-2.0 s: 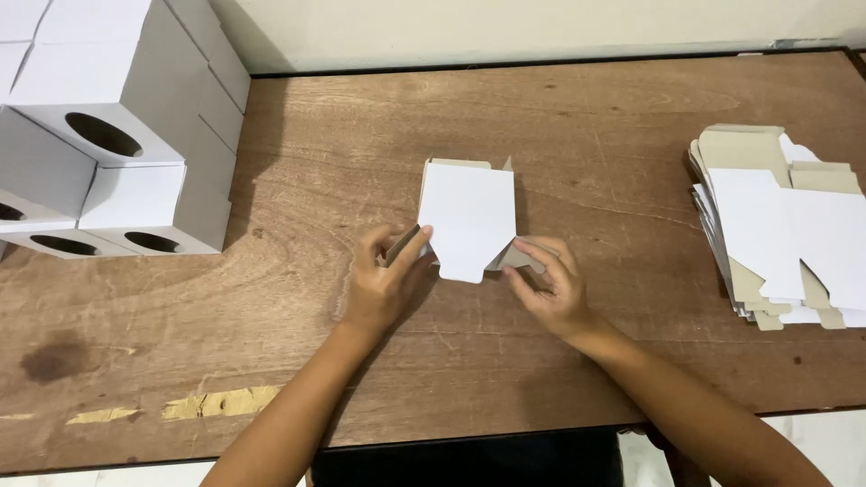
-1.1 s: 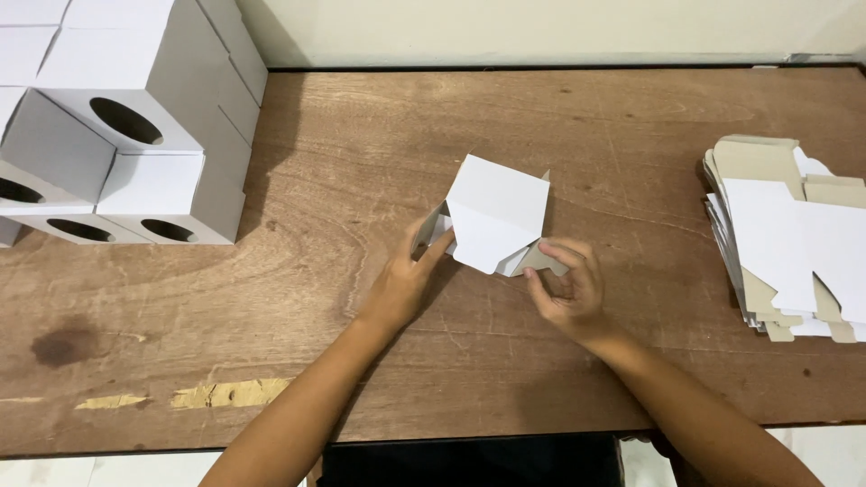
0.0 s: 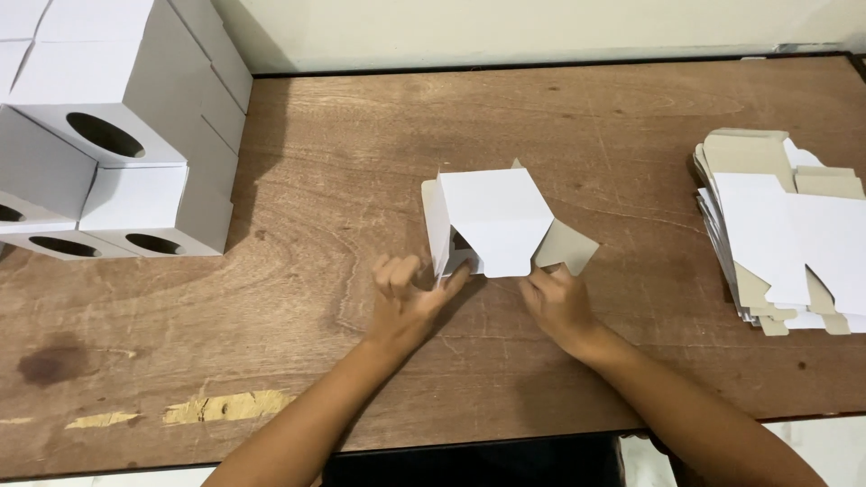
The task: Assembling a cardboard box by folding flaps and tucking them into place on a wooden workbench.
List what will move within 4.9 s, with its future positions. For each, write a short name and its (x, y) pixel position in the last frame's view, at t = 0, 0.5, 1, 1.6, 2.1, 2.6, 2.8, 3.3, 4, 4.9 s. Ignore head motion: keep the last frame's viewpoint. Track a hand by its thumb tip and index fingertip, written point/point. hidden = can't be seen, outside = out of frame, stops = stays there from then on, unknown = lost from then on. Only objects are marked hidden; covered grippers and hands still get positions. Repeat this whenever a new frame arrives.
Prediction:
white cardboard box: (490, 226) (498, 232) (482, 258) (500, 238) (483, 255) (472, 244) (491, 264) (479, 265) stops
left hand: (457, 281)/(466, 272) (462, 285)/(470, 290) (480, 322)/(401, 222) (473, 329)/(414, 230) (473, 296)/(397, 243) (462, 289)/(453, 278) (469, 303)/(464, 294) (451, 297)/(437, 256) (467, 296)/(464, 278) (484, 302)/(479, 302)
right hand: (522, 269)/(525, 280) (522, 264)/(518, 272) (558, 259)/(582, 247) (497, 288)/(555, 229) (478, 294)/(516, 247) (509, 289)/(551, 244) (512, 304)/(518, 281) (508, 298)/(517, 264) (505, 301)/(502, 269) (495, 299)/(499, 299)

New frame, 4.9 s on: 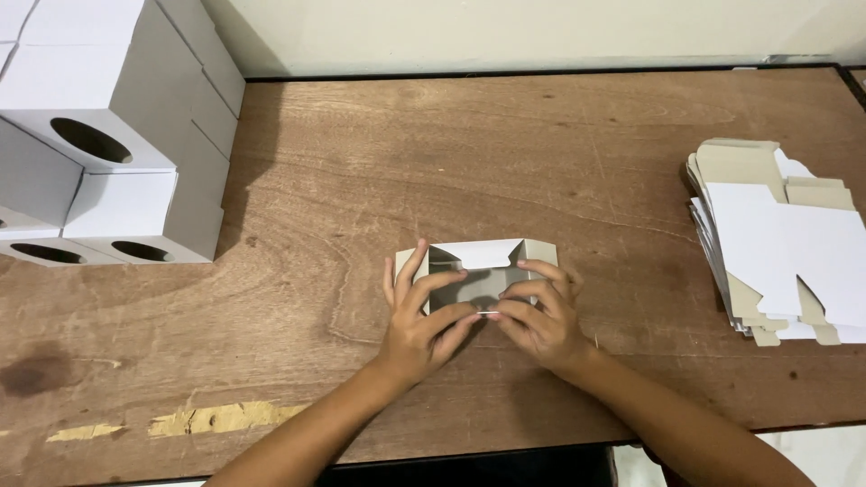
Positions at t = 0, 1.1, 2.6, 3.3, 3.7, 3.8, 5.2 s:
left hand: (478, 314)/(473, 314) (458, 314)/(441, 309) (472, 313)/(453, 309) (474, 315)/(459, 309) (466, 313)/(452, 315) (467, 313)/(453, 315) (471, 317)/(465, 310)
right hand: (489, 311)/(493, 310) (511, 309)/(512, 307) (486, 307)/(502, 309) (485, 313)/(500, 305) (487, 310)/(508, 311) (486, 309)/(507, 310) (479, 331)/(504, 312)

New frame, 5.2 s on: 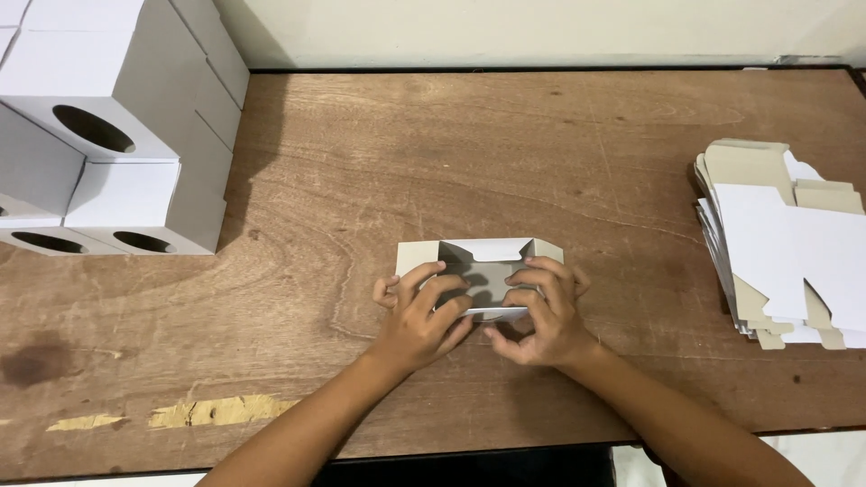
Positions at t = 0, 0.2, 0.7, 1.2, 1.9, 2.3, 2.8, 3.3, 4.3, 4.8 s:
white cardboard box: (484, 279) (484, 280) (485, 280) (487, 280) (487, 272) (495, 281) (500, 309) (493, 284) (455, 253) (471, 257)
left hand: (475, 314)/(469, 306) (482, 327)/(471, 309) (478, 320)/(478, 315) (471, 312)/(457, 310) (475, 323)/(457, 310) (478, 336)/(443, 281) (475, 384)/(465, 335) (444, 319)/(437, 293) (423, 273)/(413, 261) (436, 305)/(427, 260)
right hand: (483, 328)/(508, 309) (497, 312)/(502, 309) (497, 314)/(498, 313) (502, 307)/(507, 308) (519, 305)/(523, 301) (504, 301)/(514, 305) (511, 308)/(526, 309) (522, 305)/(540, 296) (533, 277)/(502, 266) (506, 326)/(499, 267)

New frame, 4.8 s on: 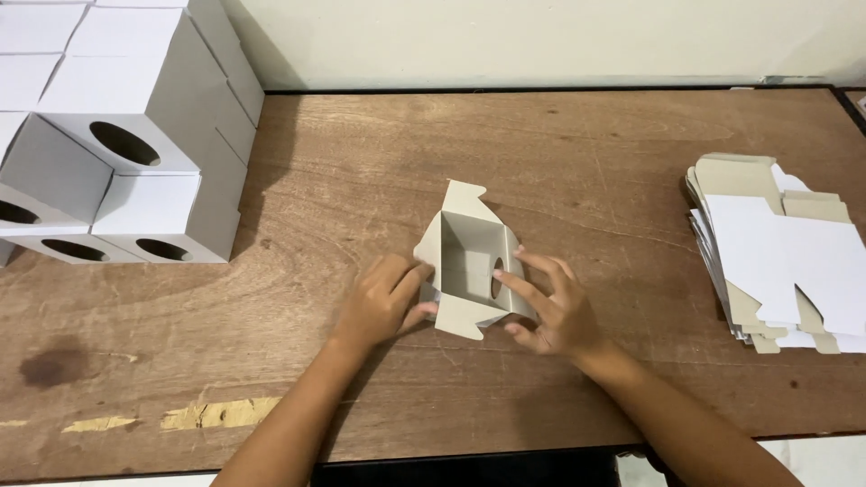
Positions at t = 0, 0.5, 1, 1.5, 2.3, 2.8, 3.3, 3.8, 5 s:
left hand: (440, 309)/(431, 267) (449, 288)/(438, 268) (468, 325)/(450, 292) (481, 320)/(469, 313) (488, 329)/(481, 318) (470, 317)/(458, 323) (469, 322)/(452, 321) (482, 326)/(480, 319) (420, 284)/(419, 249)
right hand: (506, 330)/(499, 273) (497, 327)/(494, 275) (504, 324)/(498, 284) (495, 322)/(492, 316) (495, 323)/(497, 324) (494, 324)/(496, 324) (493, 329)/(498, 316) (492, 325)/(498, 324) (503, 311)/(506, 312)

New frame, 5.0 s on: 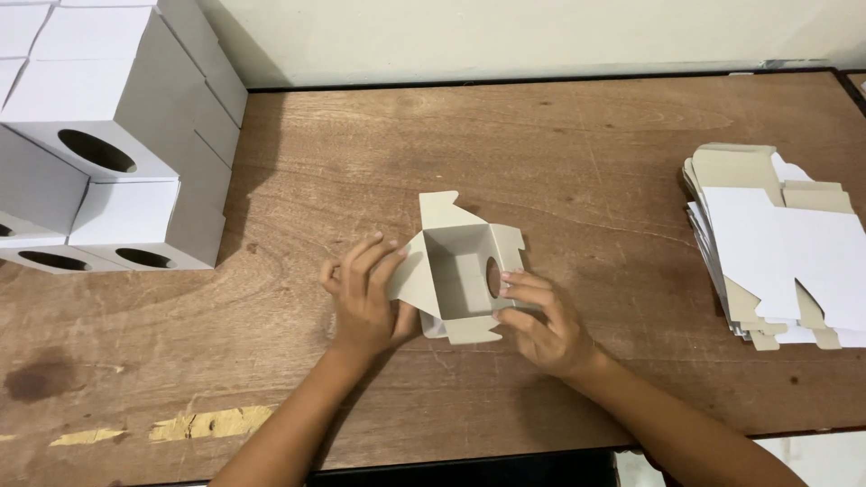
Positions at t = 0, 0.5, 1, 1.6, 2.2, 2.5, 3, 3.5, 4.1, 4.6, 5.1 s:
white cardboard box: (461, 272) (466, 268) (461, 269) (472, 305) (464, 284) (459, 276) (465, 276) (473, 282) stops
left hand: (408, 287)/(406, 251) (421, 311)/(416, 265) (434, 297)/(403, 279) (453, 336)/(465, 345) (459, 312)/(442, 273) (462, 319)/(445, 285) (457, 312)/(450, 288) (468, 320)/(464, 316) (474, 323)/(470, 322) (475, 321)/(470, 321) (469, 326)/(440, 328)
right hand: (494, 313)/(497, 315) (510, 300)/(517, 314) (494, 342)/(505, 320) (516, 368)/(536, 351) (524, 318)/(512, 296) (524, 300)/(495, 291) (498, 309)/(482, 289) (496, 322)/(486, 303) (488, 321)/(486, 317) (483, 322)/(482, 317) (494, 317)/(495, 319)

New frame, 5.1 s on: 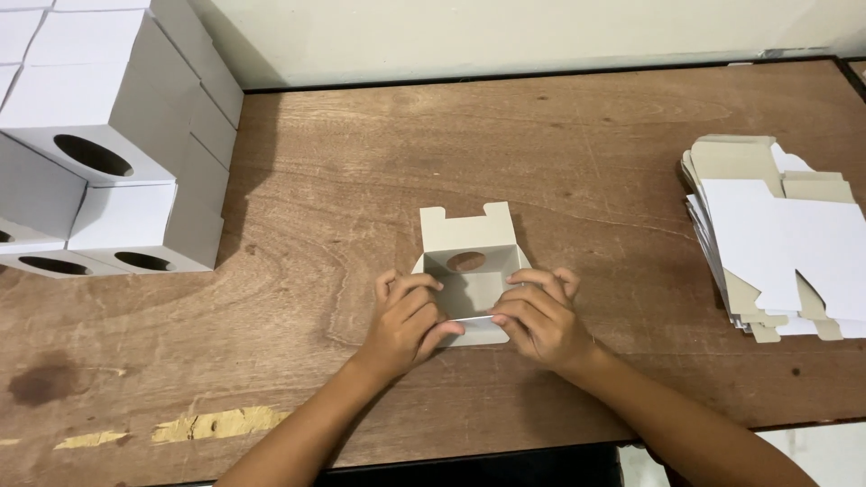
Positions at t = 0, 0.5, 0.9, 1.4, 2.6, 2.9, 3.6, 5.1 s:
left hand: (466, 324)/(438, 327) (464, 338)/(433, 323) (460, 338)/(434, 324) (466, 329)/(443, 323) (466, 325)/(451, 324) (467, 323)/(461, 318) (471, 326)/(465, 318) (464, 366)/(469, 341)
right hand: (491, 315)/(493, 316) (497, 317)/(507, 317) (497, 320)/(507, 317) (492, 322)/(502, 318) (486, 320)/(491, 314) (486, 319)/(490, 313) (486, 312)/(487, 313) (495, 334)/(491, 294)

